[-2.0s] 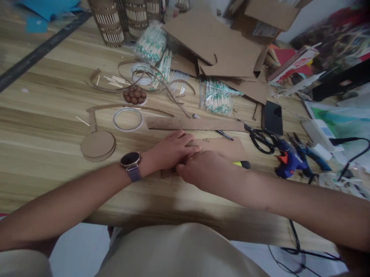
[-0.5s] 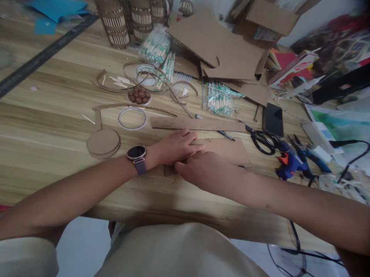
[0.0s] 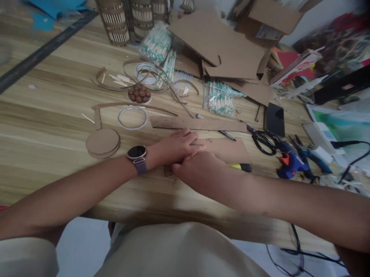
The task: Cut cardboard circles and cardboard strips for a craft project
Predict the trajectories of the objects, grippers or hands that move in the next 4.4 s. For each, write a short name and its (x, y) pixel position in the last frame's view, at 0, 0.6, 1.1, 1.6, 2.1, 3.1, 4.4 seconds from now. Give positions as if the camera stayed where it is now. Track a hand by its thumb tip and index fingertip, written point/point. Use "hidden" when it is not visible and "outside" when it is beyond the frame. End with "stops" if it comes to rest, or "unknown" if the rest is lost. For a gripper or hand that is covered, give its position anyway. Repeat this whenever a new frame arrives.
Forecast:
yellow and black utility knife: (235, 166) (255, 167) (237, 167) (237, 165) (233, 162) (236, 165) (237, 167)
right hand: (195, 169)/(182, 170) (210, 165)/(199, 167) (193, 168)/(187, 171) (194, 166)/(182, 170) (193, 165)/(183, 170) (195, 166)/(186, 170) (192, 166)/(182, 172)

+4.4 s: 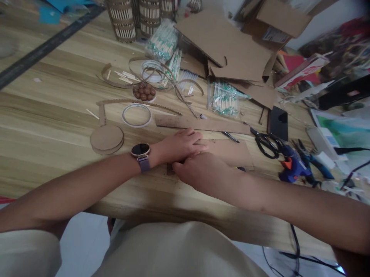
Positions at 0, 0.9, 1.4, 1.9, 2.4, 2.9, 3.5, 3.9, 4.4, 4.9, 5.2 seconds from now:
yellow and black utility knife: (240, 168) (249, 166) (238, 168) (238, 168) (237, 168) (246, 166) (278, 171) (268, 179) (283, 186) (312, 198) (282, 181)
left hand: (196, 151)/(204, 150) (195, 153)/(205, 149) (194, 151)/(203, 149) (195, 152)/(204, 149) (195, 152)/(204, 149) (196, 152)/(204, 148) (197, 155)/(205, 148) (190, 172)/(198, 149) (188, 172)/(195, 148) stops
right hand: (195, 166)/(184, 171) (204, 164)/(197, 169) (195, 166)/(188, 169) (195, 167)/(183, 170) (197, 166)/(185, 170) (204, 164)/(196, 168) (227, 166)/(217, 167) (217, 169)/(207, 169) (228, 172)/(213, 173) (251, 178)/(236, 175) (264, 183)/(260, 185)

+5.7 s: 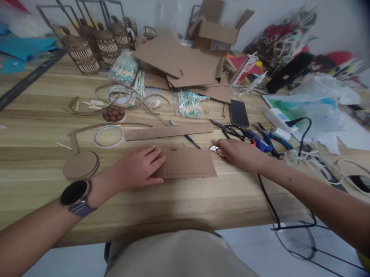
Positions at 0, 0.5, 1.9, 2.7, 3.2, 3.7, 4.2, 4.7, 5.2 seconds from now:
yellow and black utility knife: (223, 153) hidden (234, 158) (223, 155) (227, 160) stops
rectangular cardboard piece: (172, 163) (175, 158) (179, 219) (166, 174) stops
black smartphone: (239, 113) (239, 113) (239, 113) (239, 113) (237, 108) (244, 103) (251, 98) (233, 99) (226, 102)
left hand: (163, 178)/(162, 158) (157, 151)/(151, 154) (152, 189)/(141, 203) (155, 193)/(157, 180) (156, 190)/(158, 180) (157, 193)/(159, 181) (162, 191)/(158, 179) (156, 175)/(160, 172) (157, 180)/(157, 178)
right hand: (219, 149)/(218, 149) (191, 159)/(191, 159) (259, 136)/(245, 130) (226, 160)/(224, 152) (232, 109)/(238, 110) unknown

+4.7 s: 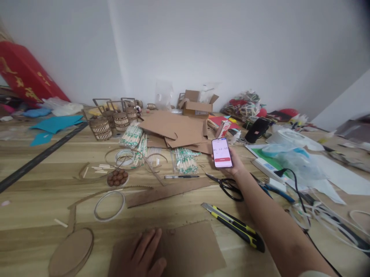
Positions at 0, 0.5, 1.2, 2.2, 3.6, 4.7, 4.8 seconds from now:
yellow and black utility knife: (234, 225) (234, 225) (228, 218) (222, 224) (223, 231) (222, 230) (223, 234)
rectangular cardboard piece: (168, 252) (168, 252) (158, 233) (160, 229) (163, 237) (164, 247) (164, 250)
left hand: (156, 257)/(160, 251) (156, 265)/(157, 261) (148, 249)/(153, 232) (160, 243)/(165, 219) (174, 241)/(181, 219) (181, 240)/(186, 219) (181, 240)/(186, 219)
right hand: (225, 147)/(217, 147) (219, 158)/(216, 156) (236, 228)/(230, 214) (227, 230)/(217, 214) (227, 237)/(218, 218) stops

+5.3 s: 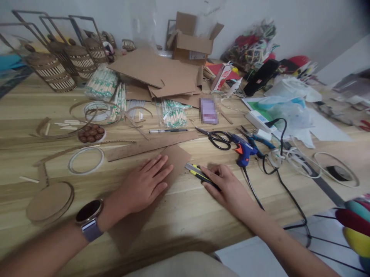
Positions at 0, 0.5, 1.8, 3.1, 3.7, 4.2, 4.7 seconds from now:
yellow and black utility knife: (203, 177) (200, 187) (192, 202) (174, 222) (159, 243) (156, 249) (157, 253)
left hand: (166, 184)/(172, 167) (166, 184)/(172, 167) (167, 183)/(173, 167) (166, 180)/(171, 165) (167, 180)/(171, 164) (167, 180)/(172, 164) (172, 191)/(172, 164)
right hand: (206, 183)/(199, 169) (203, 192)/(196, 176) (194, 206)/(188, 188) (181, 232)/(172, 209) (171, 246)/(160, 229) (166, 256)/(155, 237) (167, 256)/(154, 238)

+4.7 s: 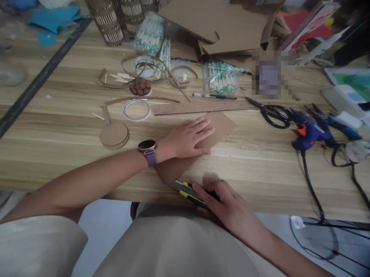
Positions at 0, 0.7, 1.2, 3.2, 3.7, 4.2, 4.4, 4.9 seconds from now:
yellow and black utility knife: (193, 195) (185, 201) (223, 182) (220, 168) (251, 124) stops
rectangular cardboard piece: (192, 149) (192, 149) (188, 144) (193, 113) stops
thin straight cardboard strip: hidden hidden hidden (195, 115) (197, 119) (200, 115) (199, 108) (223, 99)
right hand: (201, 200)/(191, 184) (198, 202)/(186, 191) (233, 191)/(219, 174) (221, 173)/(209, 164) unknown

